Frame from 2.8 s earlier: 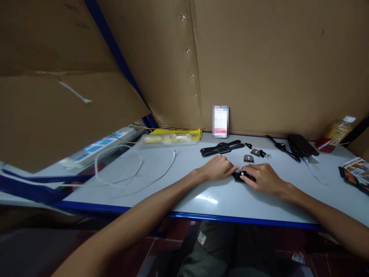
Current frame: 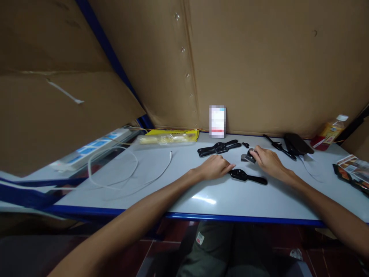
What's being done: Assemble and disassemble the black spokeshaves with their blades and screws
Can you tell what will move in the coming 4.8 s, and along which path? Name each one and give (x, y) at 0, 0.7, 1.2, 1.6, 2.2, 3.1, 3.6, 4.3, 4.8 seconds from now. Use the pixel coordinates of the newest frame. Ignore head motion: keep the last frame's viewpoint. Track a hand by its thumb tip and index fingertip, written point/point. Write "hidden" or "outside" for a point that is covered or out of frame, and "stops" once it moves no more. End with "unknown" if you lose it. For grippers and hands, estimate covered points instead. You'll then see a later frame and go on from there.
black spokeshave: (239, 175) (221, 150) (226, 153) stops
black spokeshave: (277, 145) (277, 145) (277, 145) (277, 145) (276, 144) (279, 145) (279, 149) (243, 165) (239, 180)
small black blade cap: (252, 153) (256, 153) (257, 154) (256, 154) (260, 149) stops
left hand: (234, 165)/(223, 175) (216, 146)/(209, 153) (221, 155)/(212, 156) (214, 157)/(211, 156) (215, 145)/(212, 147) (216, 146)/(215, 149) (217, 146)/(216, 149) (213, 141)/(213, 145) (222, 150)/(221, 153)
right hand: (252, 153)/(253, 156) (256, 153)/(259, 156) (256, 154)/(259, 155) (256, 154)/(259, 154) (269, 148)/(268, 148) (284, 152)/(281, 148) (280, 153)/(279, 154) (254, 172)/(255, 171) (255, 186)/(254, 184)

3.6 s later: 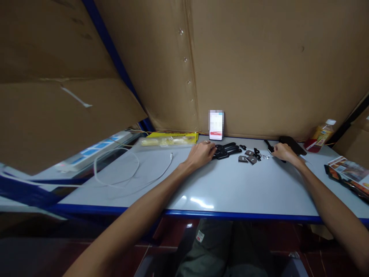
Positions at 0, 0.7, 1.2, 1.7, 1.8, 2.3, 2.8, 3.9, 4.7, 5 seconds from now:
black spokeshave: (274, 151) (240, 165) (236, 179) (237, 177) (239, 178) (235, 177) stops
left hand: (215, 148)/(214, 151) (211, 143)/(211, 147) (220, 152)/(219, 155) (234, 167)/(229, 169) (238, 177)/(229, 173) (238, 180)/(229, 178) (240, 180)/(229, 178) (239, 183)/(230, 178) stops
right hand: (275, 154)/(274, 155) (250, 172)/(251, 171) (251, 185)/(250, 183) (241, 165)/(248, 174) (238, 169)/(246, 177) (237, 173)/(242, 177) (238, 174)/(241, 177) (238, 177)/(237, 182) (238, 176)/(239, 181) (237, 175)/(241, 178)

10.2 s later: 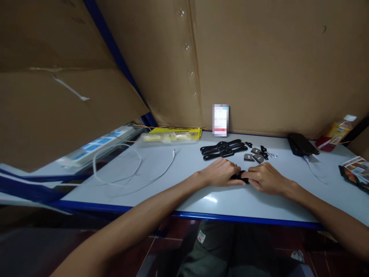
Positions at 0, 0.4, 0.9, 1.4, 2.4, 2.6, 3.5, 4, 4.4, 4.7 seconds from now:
small black blade cap: hidden hidden hidden hidden hidden hidden (255, 155) (255, 156) (263, 149) (269, 148)
right hand: (250, 176)/(244, 181) (244, 178)/(243, 181) (244, 173)/(244, 172) (243, 173)/(244, 176) (242, 171)/(245, 175) (243, 169)/(247, 173) (255, 153)/(257, 160) (254, 154)/(254, 159) (263, 146)/(263, 149) (271, 144)/(271, 146)

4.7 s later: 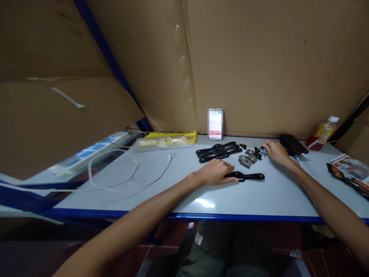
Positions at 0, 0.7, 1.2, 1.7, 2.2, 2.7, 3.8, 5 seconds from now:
black spokeshave: (239, 177) (239, 177) (237, 176) (229, 161) (225, 156) stops
left hand: (238, 179)/(227, 177) (238, 180)/(227, 176) (239, 180)/(231, 174) (229, 165)/(225, 160) (227, 161)/(222, 156) (227, 162)/(222, 157) (226, 161)/(220, 155) (206, 148)/(207, 148)

